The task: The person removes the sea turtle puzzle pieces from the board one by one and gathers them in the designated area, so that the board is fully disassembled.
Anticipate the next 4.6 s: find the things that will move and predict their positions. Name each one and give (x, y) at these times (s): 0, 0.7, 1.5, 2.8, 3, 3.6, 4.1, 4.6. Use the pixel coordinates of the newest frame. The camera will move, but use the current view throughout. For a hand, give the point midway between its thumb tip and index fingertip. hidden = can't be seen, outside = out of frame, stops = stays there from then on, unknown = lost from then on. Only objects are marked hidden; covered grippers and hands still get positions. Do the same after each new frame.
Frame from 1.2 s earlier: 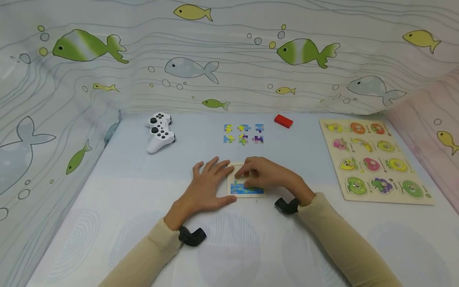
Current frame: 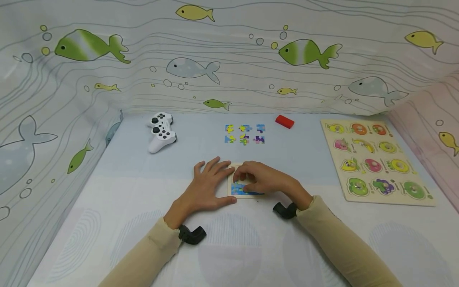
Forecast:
blue water corner puzzle piece: (236, 190) (235, 188) (237, 183) (234, 157) (233, 157) (233, 156) (231, 156) (229, 153)
right hand: (235, 187) (232, 186) (234, 179) (230, 152) (229, 153) (227, 157) (225, 156) (223, 154)

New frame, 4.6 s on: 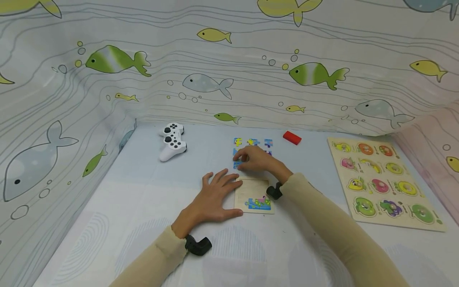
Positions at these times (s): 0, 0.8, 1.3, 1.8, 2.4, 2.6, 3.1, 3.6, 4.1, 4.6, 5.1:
right hand: (231, 165) (239, 167) (248, 182) (255, 194) (254, 200) (253, 200) (250, 200) (252, 200) (250, 199) (253, 201) (254, 195)

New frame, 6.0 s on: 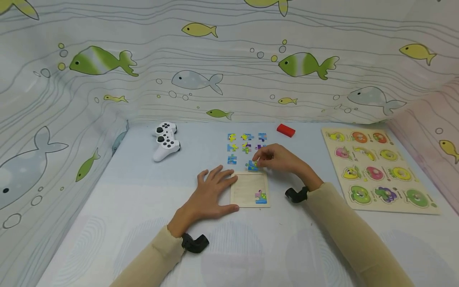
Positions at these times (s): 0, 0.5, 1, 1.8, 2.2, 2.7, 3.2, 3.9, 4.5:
blue and green edge puzzle piece: (253, 167) (250, 164) (248, 163) stops
right hand: (252, 164) (247, 161) (247, 165) (245, 162) (245, 161) (245, 160) (248, 158) (256, 181) (255, 194)

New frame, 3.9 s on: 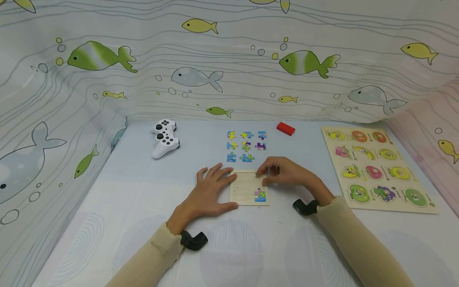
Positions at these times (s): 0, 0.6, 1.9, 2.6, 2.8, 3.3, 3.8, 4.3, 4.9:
blue, pink and green corner puzzle piece: (260, 196) (261, 196) (260, 196) (259, 194) (259, 193) (261, 184) (266, 170) (266, 161) (265, 160)
right hand: (256, 179) (254, 192) (255, 196) (253, 195) (253, 194) (257, 183) (262, 168) (262, 158) (259, 162)

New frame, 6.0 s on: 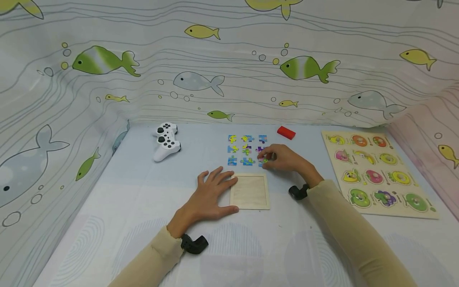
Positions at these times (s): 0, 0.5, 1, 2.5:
right hand: (256, 163) (256, 163) (265, 158) unknown

